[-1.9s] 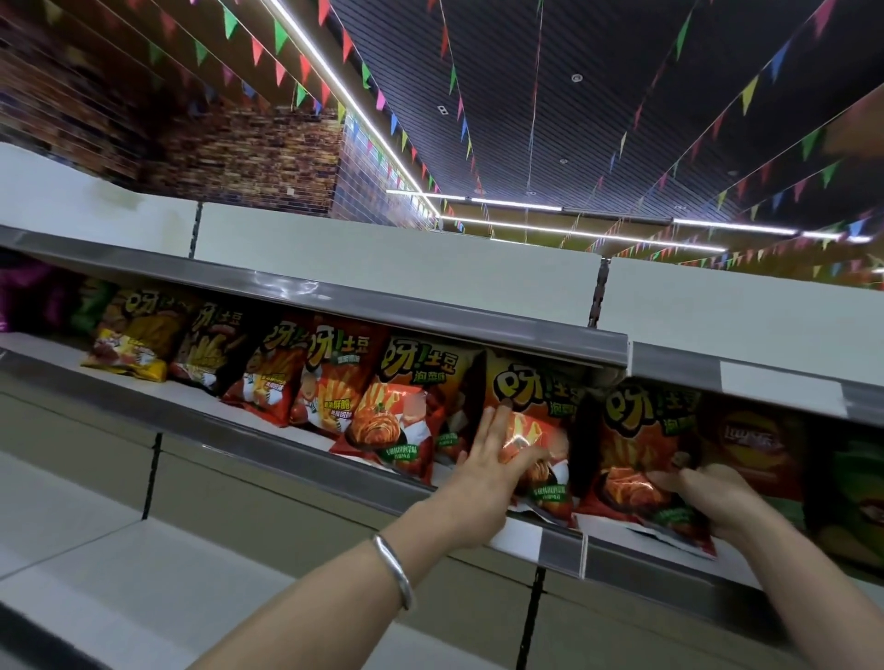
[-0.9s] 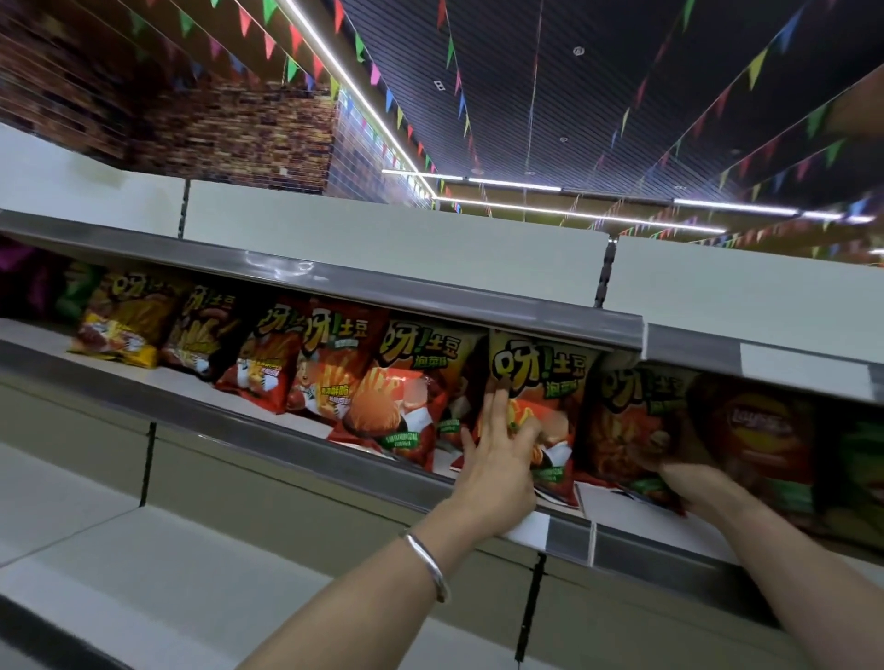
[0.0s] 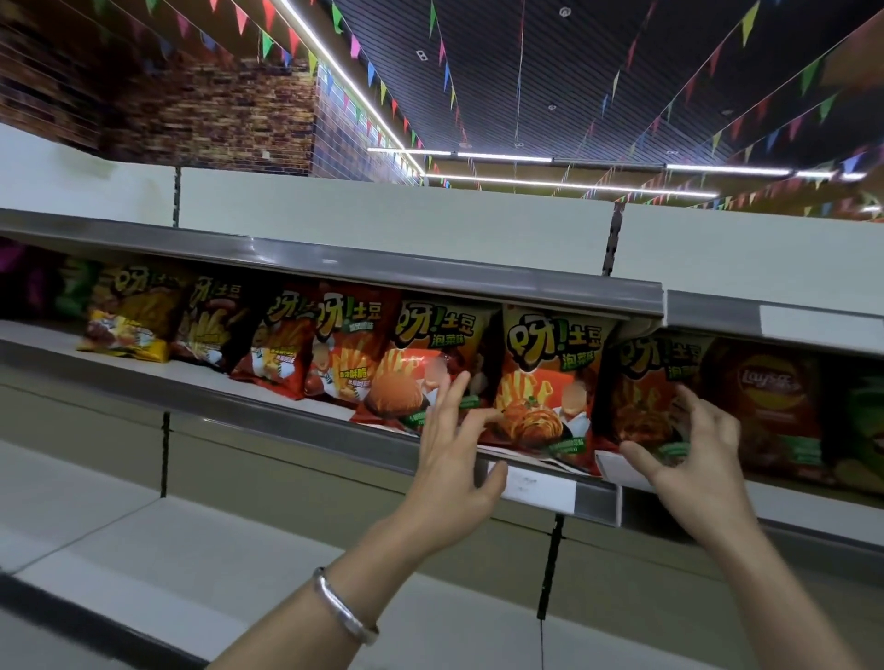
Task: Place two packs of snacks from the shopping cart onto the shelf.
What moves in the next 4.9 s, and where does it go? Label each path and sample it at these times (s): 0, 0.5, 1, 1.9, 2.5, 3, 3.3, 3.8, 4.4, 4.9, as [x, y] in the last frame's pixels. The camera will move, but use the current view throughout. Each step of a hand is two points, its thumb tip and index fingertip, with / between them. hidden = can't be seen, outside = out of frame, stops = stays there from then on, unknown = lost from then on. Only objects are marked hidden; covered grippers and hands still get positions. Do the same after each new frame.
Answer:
left hand: [504, 461]/[509, 417] [244, 470]/[245, 406] outside outside outside outside outside outside outside outside
right hand: [622, 442]/[676, 384] [326, 445]/[374, 390] outside outside outside outside outside outside outside outside

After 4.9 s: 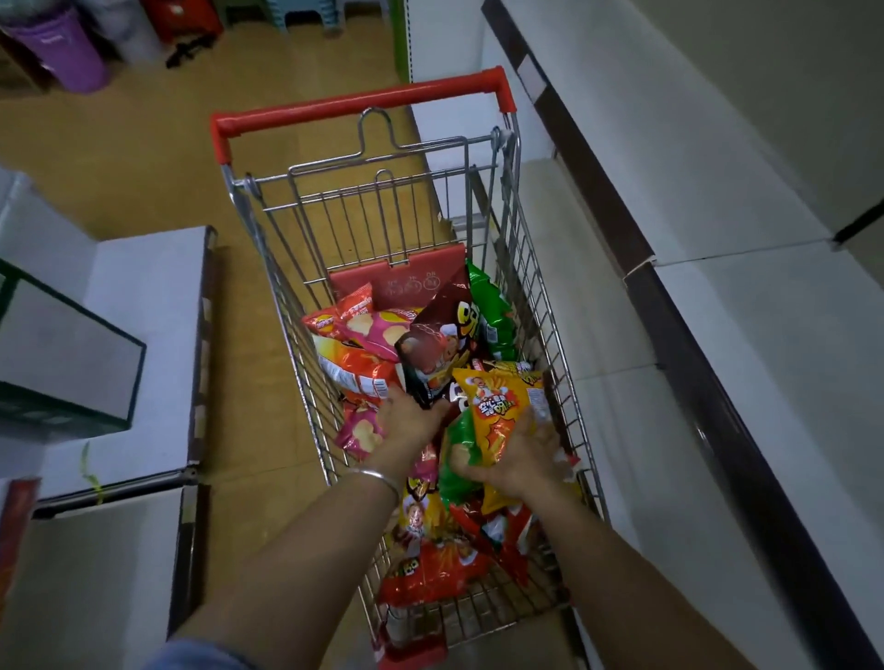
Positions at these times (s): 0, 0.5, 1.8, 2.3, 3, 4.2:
dark brown potato stick bag: [438, 345] [451, 343] [447, 378] [480, 328] [562, 314] hidden
yellow potato stick bag: [503, 421] [528, 423] [542, 404] [563, 369] [538, 480] hidden
left hand: [451, 402]/[402, 387] [417, 341]/[410, 332] [439, 418]/[420, 378] [461, 339]/[457, 347] [617, 555]/[570, 534] unknown
right hand: [453, 465]/[532, 404] [513, 454]/[526, 424] [545, 472]/[523, 402] [616, 361]/[562, 343] [546, 557]/[609, 468] unknown

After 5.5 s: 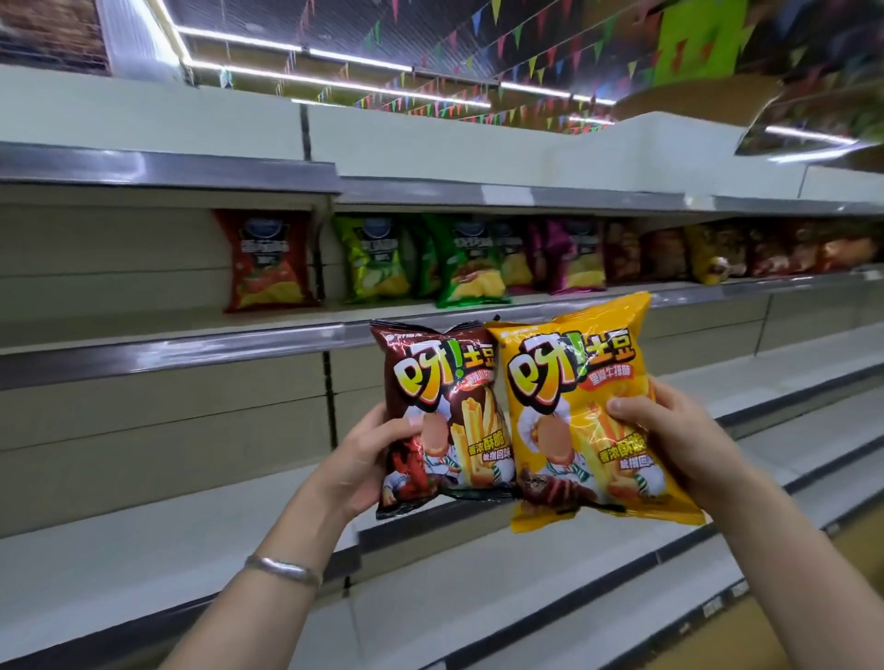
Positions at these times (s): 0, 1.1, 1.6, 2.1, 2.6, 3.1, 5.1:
dark brown potato stick bag: [442, 414] [733, 312] [855, 303] outside [876, 284] [883, 292] [755, 251]
yellow potato stick bag: [587, 414] [786, 328] outside outside outside outside hidden
left hand: [428, 430]/[435, 406] [746, 334]/[703, 308] [874, 323]/[808, 301] outside/[851, 297] outside/[839, 287] outside/[853, 297] [766, 257]/[728, 258]
right hand: [607, 408]/[589, 389] [797, 325]/[789, 320] outside outside outside outside unknown

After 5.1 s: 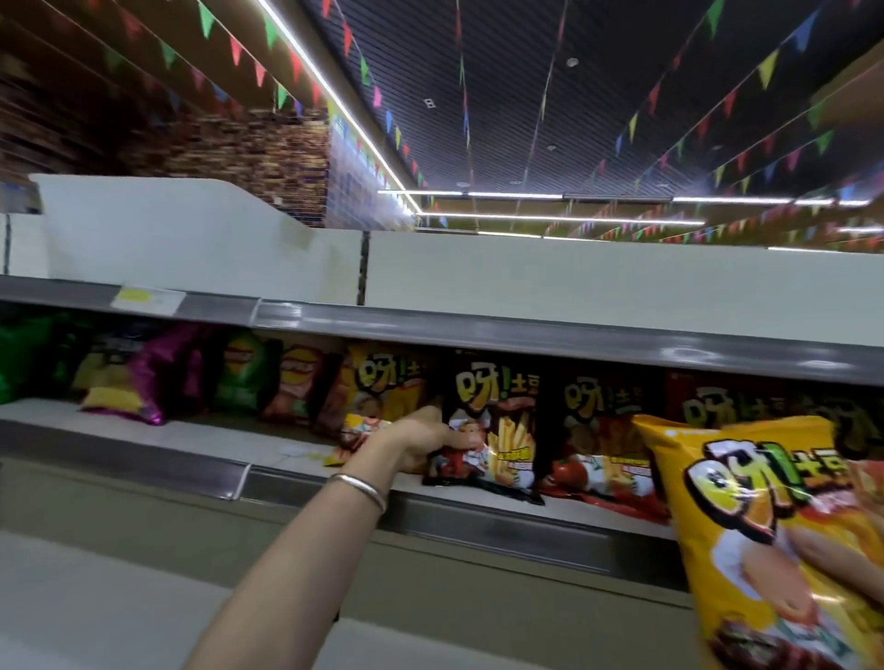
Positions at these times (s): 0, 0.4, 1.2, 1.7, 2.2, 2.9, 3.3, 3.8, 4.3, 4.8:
yellow potato stick bag: hidden [713, 547] [734, 536] hidden hidden [403, 453] [366, 465] [344, 415] [362, 425] [374, 414]
yellow potato stick bag: [380, 398] [380, 398] [380, 398] [380, 398] [380, 398] [364, 408] [356, 406] [310, 415] [278, 429] [276, 403]
left hand: [487, 443]/[453, 429] [531, 450]/[474, 389] [554, 472]/[500, 411] unknown

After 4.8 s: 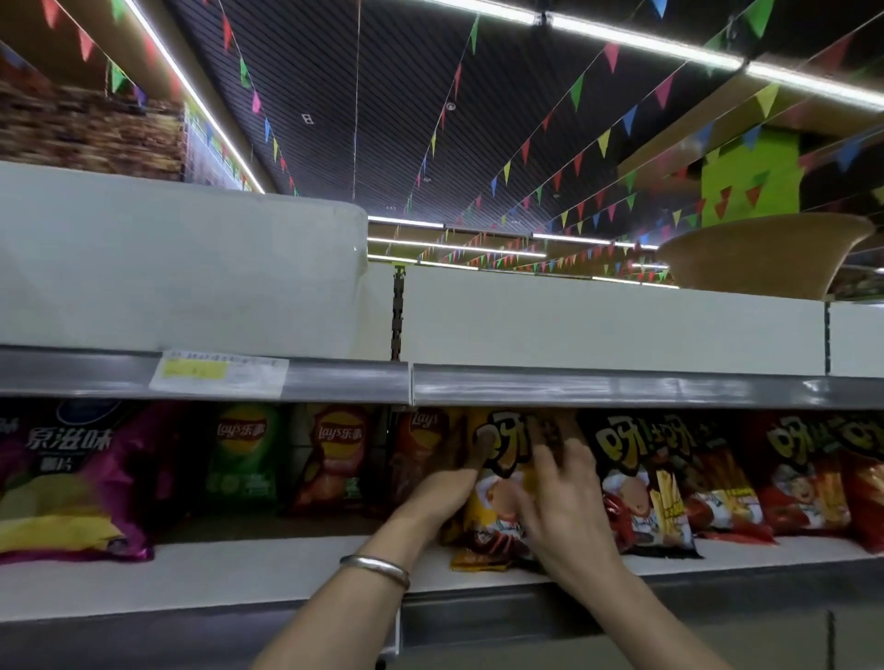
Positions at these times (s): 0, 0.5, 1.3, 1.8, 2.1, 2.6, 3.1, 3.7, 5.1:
yellow potato stick bag: [508, 486] [512, 488] [520, 486] [528, 485] [533, 483] [493, 478] [489, 473] [509, 476] [509, 476]
yellow potato stick bag: [457, 502] [470, 467] [470, 467] [470, 467] [470, 467] hidden hidden hidden hidden
red Lay's chip bag: [418, 445] [424, 452] [424, 462] [415, 479] [414, 492] [384, 502] [369, 507] [378, 500] [318, 499]
left hand: [488, 435]/[482, 445] [432, 455]/[383, 435] [433, 453]/[381, 442] [412, 463]/[390, 466] [412, 484]/[388, 510] [384, 481]/[367, 511] [380, 481]/[348, 489] [388, 477]/[356, 497] [285, 460]/[260, 405]
right hand: [510, 480]/[531, 452] [476, 522]/[505, 482] [483, 519]/[517, 474] [489, 520]/[524, 468] [498, 522]/[530, 463] [457, 516]/[492, 488] [449, 524]/[473, 426] [401, 494]/[426, 456] [321, 511]/[364, 434]

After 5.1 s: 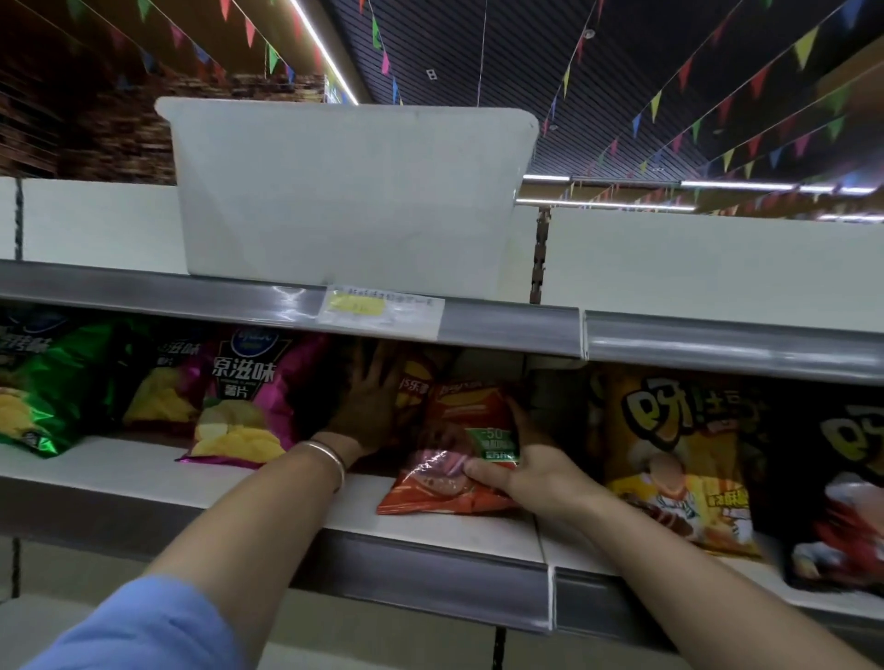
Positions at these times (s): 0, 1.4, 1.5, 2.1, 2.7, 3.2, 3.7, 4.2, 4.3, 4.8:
red Lay's chip bag: [459, 449] [459, 435] [463, 434] [462, 417] [459, 412] [461, 408] [455, 408] [462, 409] [461, 414] [451, 434]
left hand: [423, 407]/[398, 352] [404, 400]/[376, 344] [400, 400]/[378, 343] [395, 395]/[377, 340] [389, 386]/[371, 337] [388, 388]/[371, 337] [392, 389]/[373, 334] [390, 391]/[378, 336] [389, 391]/[378, 335] [396, 404]/[382, 341]
right hand: [462, 462]/[503, 389] [492, 437]/[495, 422] [501, 482]/[511, 449] [447, 442]/[473, 459] [445, 413]/[495, 391] [428, 421]/[484, 394] [442, 385]/[486, 383] [446, 398]/[492, 385] [446, 400]/[487, 387] [454, 424]/[483, 417]

